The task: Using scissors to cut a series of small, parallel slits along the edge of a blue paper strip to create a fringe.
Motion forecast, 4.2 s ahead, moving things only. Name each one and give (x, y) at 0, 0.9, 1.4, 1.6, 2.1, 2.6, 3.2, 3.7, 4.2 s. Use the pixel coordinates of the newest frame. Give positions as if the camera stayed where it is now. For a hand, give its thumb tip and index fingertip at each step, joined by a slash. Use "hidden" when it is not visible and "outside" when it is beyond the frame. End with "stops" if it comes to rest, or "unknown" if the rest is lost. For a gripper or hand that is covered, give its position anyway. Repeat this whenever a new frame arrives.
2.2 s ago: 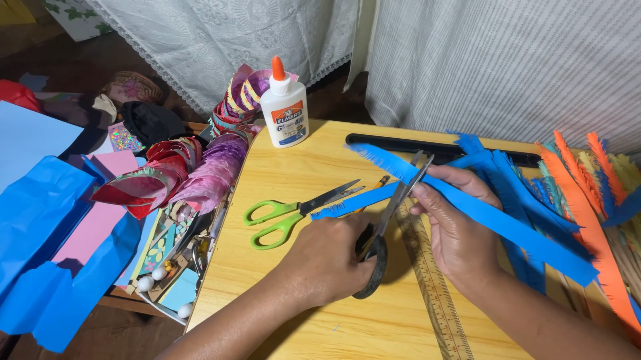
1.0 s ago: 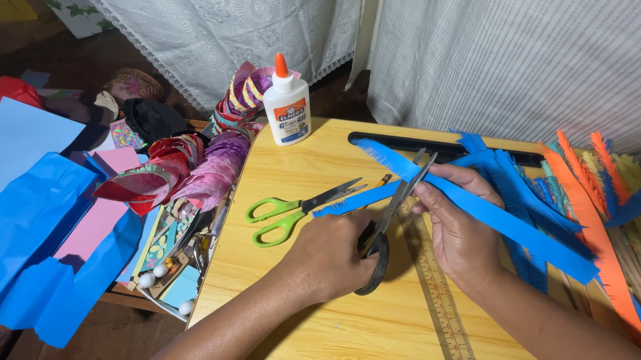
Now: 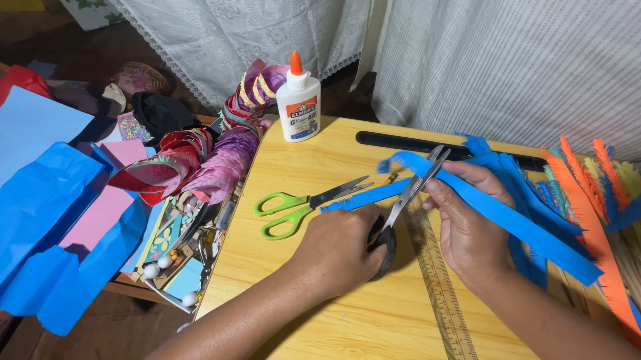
left hand: (378, 243)/(374, 234) (379, 245)/(371, 235) (389, 251)/(375, 247) (378, 243)/(372, 233) (380, 246)/(371, 238) (381, 248)/(372, 242) (379, 245)/(370, 231) (382, 249)/(379, 241) (378, 242)/(369, 233)

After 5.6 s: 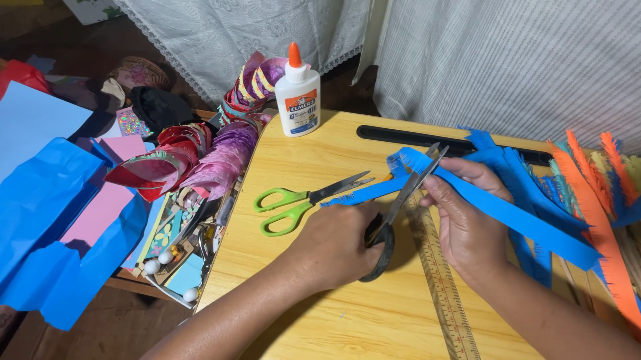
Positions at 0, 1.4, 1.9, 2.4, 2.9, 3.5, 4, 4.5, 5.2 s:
left hand: (379, 242)/(371, 235) (379, 245)/(368, 238) (383, 245)/(372, 242) (377, 242)/(368, 236) (379, 238)/(364, 229) (376, 242)/(367, 236) (378, 238)/(367, 225) (378, 243)/(367, 238) (380, 239)/(367, 221)
right hand: (429, 182)/(440, 165) (427, 183)/(440, 164) (428, 182)/(440, 163) (427, 182)/(440, 164) (428, 181)/(443, 164) (428, 181)/(440, 163) (428, 181)/(441, 163) (427, 182)/(440, 165) (445, 173)/(438, 162)

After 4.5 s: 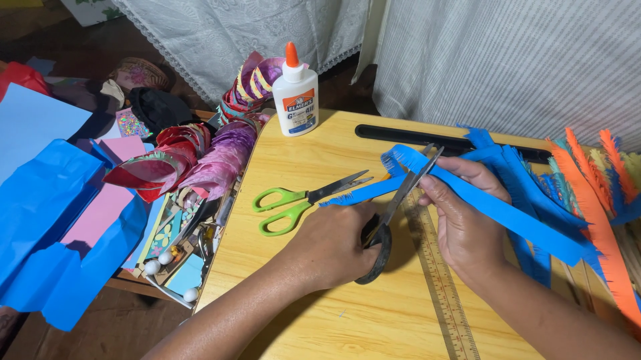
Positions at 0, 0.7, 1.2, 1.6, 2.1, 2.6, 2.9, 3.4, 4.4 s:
long blue paper strip: (477, 196) (482, 192) (482, 182) (481, 183) (479, 185) (476, 174) (477, 177) (485, 180) (486, 182)
left hand: (377, 242)/(365, 237) (379, 238)/(365, 220) (384, 249)/(375, 231) (384, 250)/(377, 232) (384, 250)/(376, 240) (384, 250)/(377, 244) (388, 245)/(388, 239) (388, 244)/(386, 237) (387, 243)/(387, 234)
right hand: (425, 181)/(439, 164) (444, 171)/(436, 160) (450, 171)/(445, 168) (451, 171)/(446, 166) (450, 173)/(449, 170) (453, 167)/(465, 164) (445, 171)/(463, 163) (455, 174)/(457, 157) (454, 173)/(457, 157)

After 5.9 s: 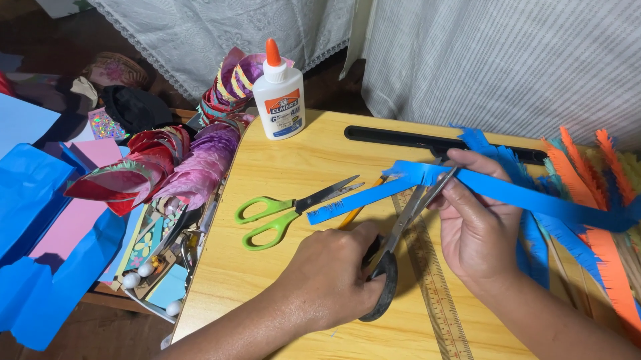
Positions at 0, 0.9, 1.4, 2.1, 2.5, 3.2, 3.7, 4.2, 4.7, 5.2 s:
long blue paper strip: (477, 184) (470, 182) (478, 170) (488, 169) (485, 174) (468, 187) stops
left hand: (379, 274)/(368, 263) (383, 273)/(376, 257) (379, 276)/(379, 254) (382, 281)/(378, 261) (384, 279)/(381, 260) (387, 271)/(379, 253) (385, 270)/(376, 258) stops
right hand: (446, 180)/(454, 153) (453, 179)/(455, 171) (461, 167)/(483, 162) (469, 159)/(472, 156) (468, 168)/(468, 160) (451, 181)/(453, 175) (450, 182)/(450, 177) stops

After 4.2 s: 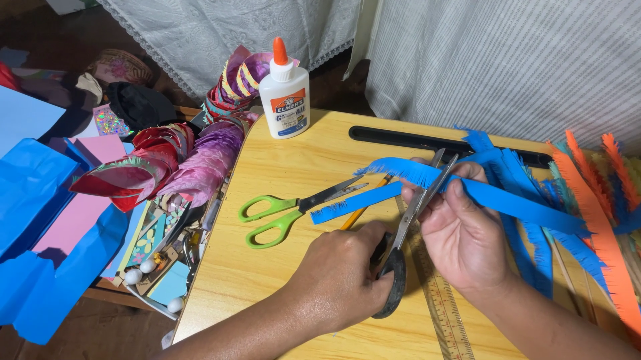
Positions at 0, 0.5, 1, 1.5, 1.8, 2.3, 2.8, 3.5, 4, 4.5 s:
left hand: (387, 270)/(380, 256) (387, 270)/(379, 259) (388, 271)/(383, 259) (387, 272)/(386, 257) (389, 272)/(393, 253) (390, 274)/(394, 250) (388, 280)/(381, 255) stops
right hand: (454, 184)/(455, 178) (453, 184)/(457, 178) (452, 185)/(457, 181) (452, 185)/(457, 179) (453, 185)/(458, 180) (454, 185)/(459, 181) (465, 182)/(478, 174) (453, 188)/(457, 180) (453, 189)/(454, 182) (469, 189)/(468, 182)

